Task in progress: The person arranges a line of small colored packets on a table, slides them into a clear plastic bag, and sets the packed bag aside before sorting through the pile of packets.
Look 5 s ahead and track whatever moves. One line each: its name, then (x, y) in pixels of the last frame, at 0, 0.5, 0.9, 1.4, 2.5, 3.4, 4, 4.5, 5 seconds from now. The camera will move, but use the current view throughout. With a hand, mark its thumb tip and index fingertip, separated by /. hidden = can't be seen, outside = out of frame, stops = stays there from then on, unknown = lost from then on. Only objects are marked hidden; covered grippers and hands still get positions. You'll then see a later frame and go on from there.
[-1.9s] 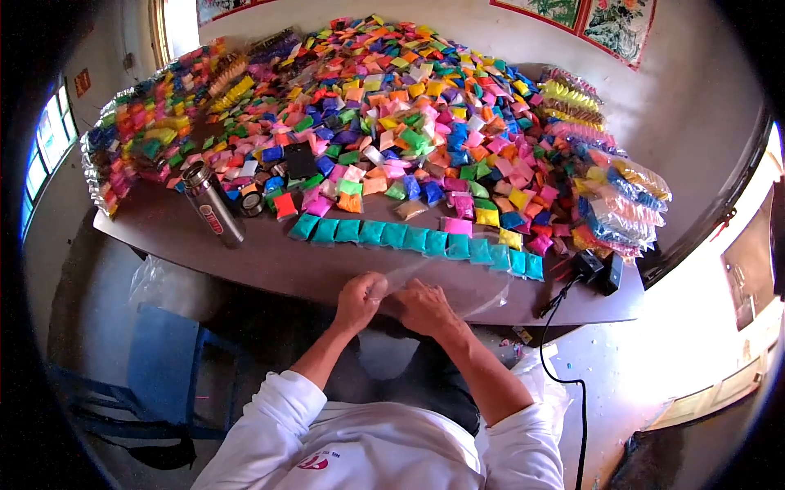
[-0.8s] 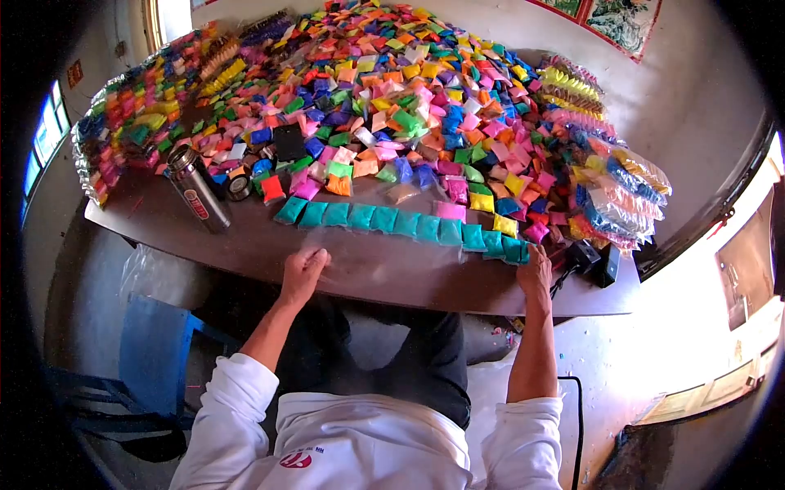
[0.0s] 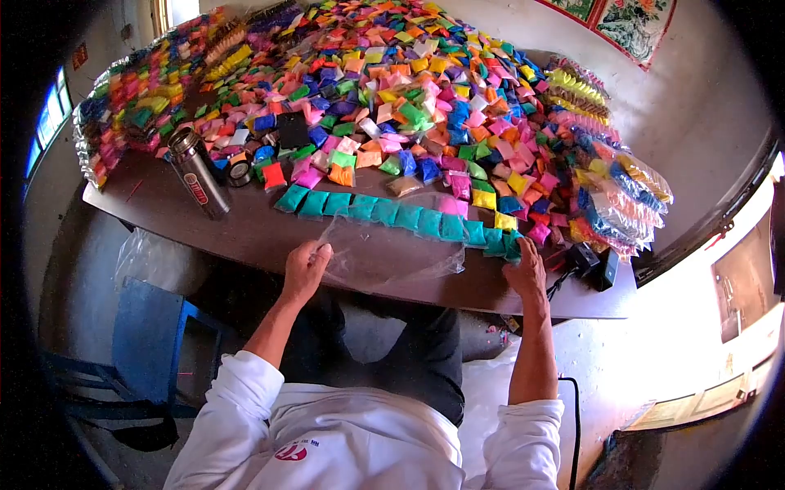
pair of teal packets: (513, 246) (529, 243) (449, 238) (360, 259) (345, 275) stops
pair of teal packets: (483, 238) (483, 238) (483, 238) (483, 238) (483, 238) (483, 237) (476, 233) (473, 226) (466, 253)
left hand: (327, 247)/(325, 252) (328, 249)/(326, 255) (330, 247)/(327, 253) (332, 247)/(330, 260) (342, 257)/(335, 256) (341, 261)/(333, 258) stops
right hand: (510, 263)/(522, 237) (534, 254)/(539, 243) (464, 250)/(464, 253) (362, 265)/(376, 258) (350, 277)/(353, 266) (500, 259)/(494, 235) (507, 240)/(503, 225) (478, 240)/(481, 218) (476, 260)/(481, 256)

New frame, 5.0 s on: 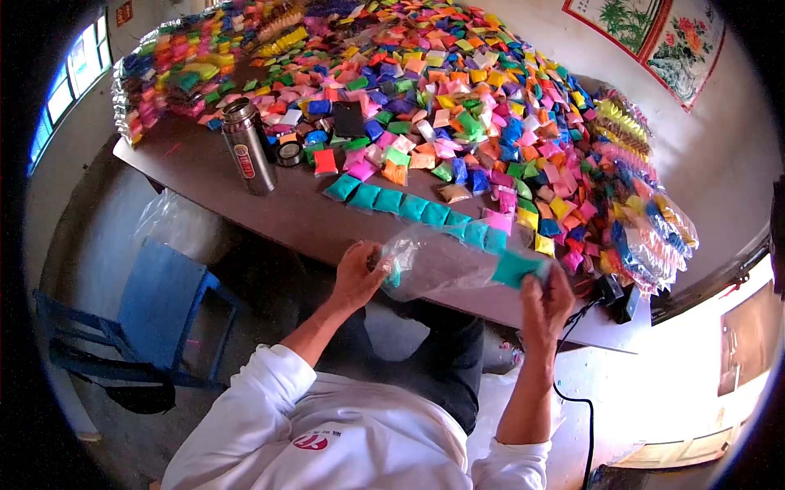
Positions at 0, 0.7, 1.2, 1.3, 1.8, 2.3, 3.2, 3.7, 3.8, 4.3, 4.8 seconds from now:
pair of teal packets: (520, 269) (412, 272) (413, 275) (414, 277) (413, 274) (414, 275) (414, 273) stops
pair of teal packets: (485, 238) (485, 238) (485, 238) (485, 238) (486, 240) (470, 228) (551, 228) (452, 253) (435, 261) (431, 262) (430, 255)
right hand: (527, 277)/(530, 274) (409, 291)/(422, 268) (503, 262)/(503, 257) (551, 239)/(550, 234) (493, 256)/(499, 231) (498, 237)/(498, 218) (561, 241)/(560, 234) (454, 273)/(466, 256) (439, 279)/(452, 260) (443, 284)/(446, 273) (450, 275)/(452, 270)

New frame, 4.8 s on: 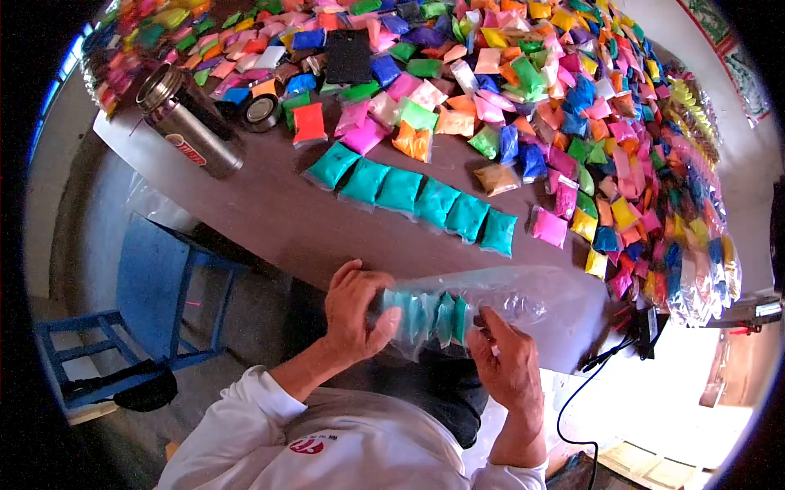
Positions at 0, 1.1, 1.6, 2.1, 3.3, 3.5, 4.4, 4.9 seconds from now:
pair of teal packets: (483, 224) (482, 224) (469, 214) (637, 263) (482, 321) stops
right hand: (476, 334)/(480, 323) (499, 250)/(497, 205) (473, 239)/(473, 196) (639, 258)/(651, 235) (470, 356)/(499, 312) (464, 350)/(497, 308) (505, 351)/(518, 330) (455, 210)/(456, 195)

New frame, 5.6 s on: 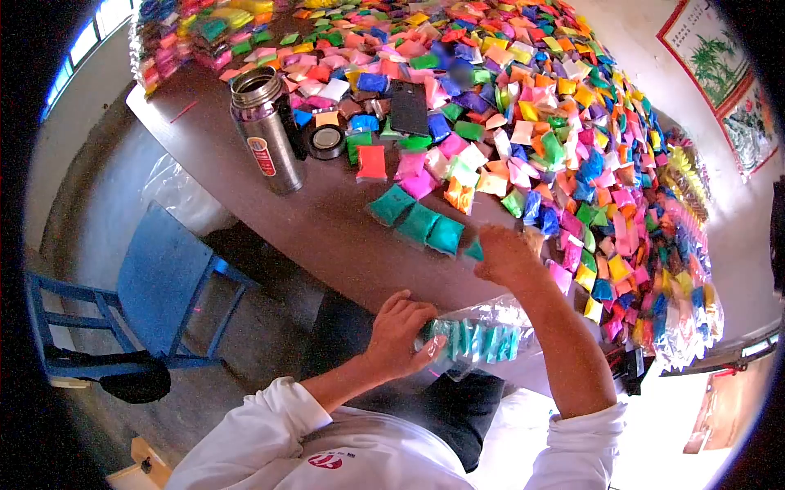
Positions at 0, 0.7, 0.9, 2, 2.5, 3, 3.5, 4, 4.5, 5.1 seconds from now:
clear plastic bag: (481, 337) (485, 337) (490, 337) (500, 335) (505, 336) (481, 339) (465, 338) (470, 337) (461, 339) (509, 337)
pair of teal packets: (459, 241) (480, 221) (587, 284) (528, 342) (531, 340) hidden hidden hidden hidden (527, 345)
pair of teal packets: (404, 214) (404, 214) (404, 214) (404, 214) (404, 214) (404, 214) (393, 211) (395, 202) (385, 204) (562, 360)
right hand: (483, 272)/(489, 248) (483, 249)/(490, 209) (576, 316)/(588, 247) (528, 355)/(536, 342) (550, 347)/(543, 345) (543, 282)/(538, 266) (413, 241)/(416, 221) (404, 214)/(420, 185) (389, 216)/(397, 187) (554, 377)/(575, 348)

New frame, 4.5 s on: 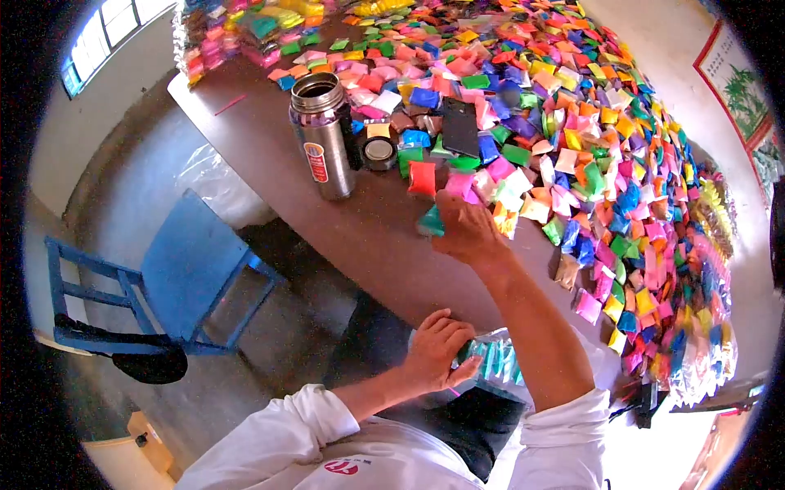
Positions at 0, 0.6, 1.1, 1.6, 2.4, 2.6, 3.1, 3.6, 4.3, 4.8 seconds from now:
clear plastic bag: (494, 360) (538, 361) (534, 361) (528, 364) (527, 369) (525, 370) (532, 362) (524, 338) (537, 326) (538, 324)
pair of teal packets: hidden (471, 353) (469, 355) (469, 356) (467, 355) (465, 353) (472, 349) (470, 337) (487, 309) (493, 311)
pair of teal packets: hidden (494, 358) (495, 358) (491, 358) (491, 358) (489, 356) (492, 355) (491, 346) (506, 322) (505, 323)
pair of teal packets: hidden (511, 363) (514, 365) (509, 364) (507, 364) (506, 362) (506, 360) (505, 353) (514, 334) (514, 336)
pair of teal packets: hidden (534, 367) (535, 369) (533, 365) (533, 366) (532, 366) (532, 365) (530, 362) (534, 347) (535, 349)
pair of teal packets: (433, 222) (585, 388) (572, 370) (574, 365) (569, 368) (576, 365) stops
left hand: (479, 358)/(473, 335) (480, 356)/(473, 335) (483, 358)/(474, 334) (484, 354)/(473, 336) (487, 358)/(474, 336) (484, 355)/(475, 334) (481, 341)/(471, 326) (493, 315)/(475, 327) (497, 264)/(486, 279) (486, 278)/(483, 278)
right hand: (437, 234)/(447, 207) (577, 403)/(600, 376) (566, 379)/(584, 369) (570, 375)/(579, 368) (574, 381)/(580, 377) (569, 382)/(578, 375) (578, 391)/(602, 361) (567, 378)/(577, 360) (581, 356)/(576, 364) (596, 361)/(608, 349)

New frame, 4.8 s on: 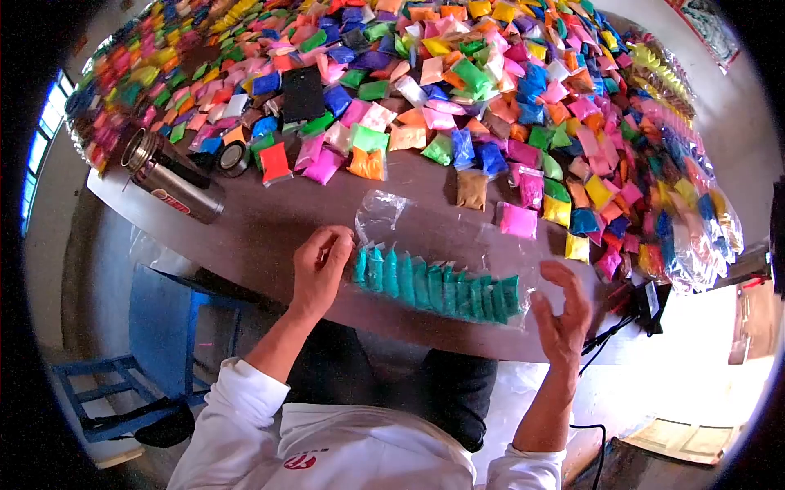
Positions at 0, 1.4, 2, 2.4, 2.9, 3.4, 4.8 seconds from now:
left hand: (345, 238)/(350, 238) (349, 248)/(347, 249) (350, 249)/(349, 251) (350, 251)/(349, 251) (335, 244)/(342, 244) (437, 268)/(431, 254) (451, 273)/(438, 273)
right hand: (531, 292)/(546, 271) (446, 299)/(450, 256) (384, 285)/(395, 241) (395, 278)/(399, 248) (520, 300)/(529, 277) (504, 302)/(511, 275) (454, 289)/(457, 272)

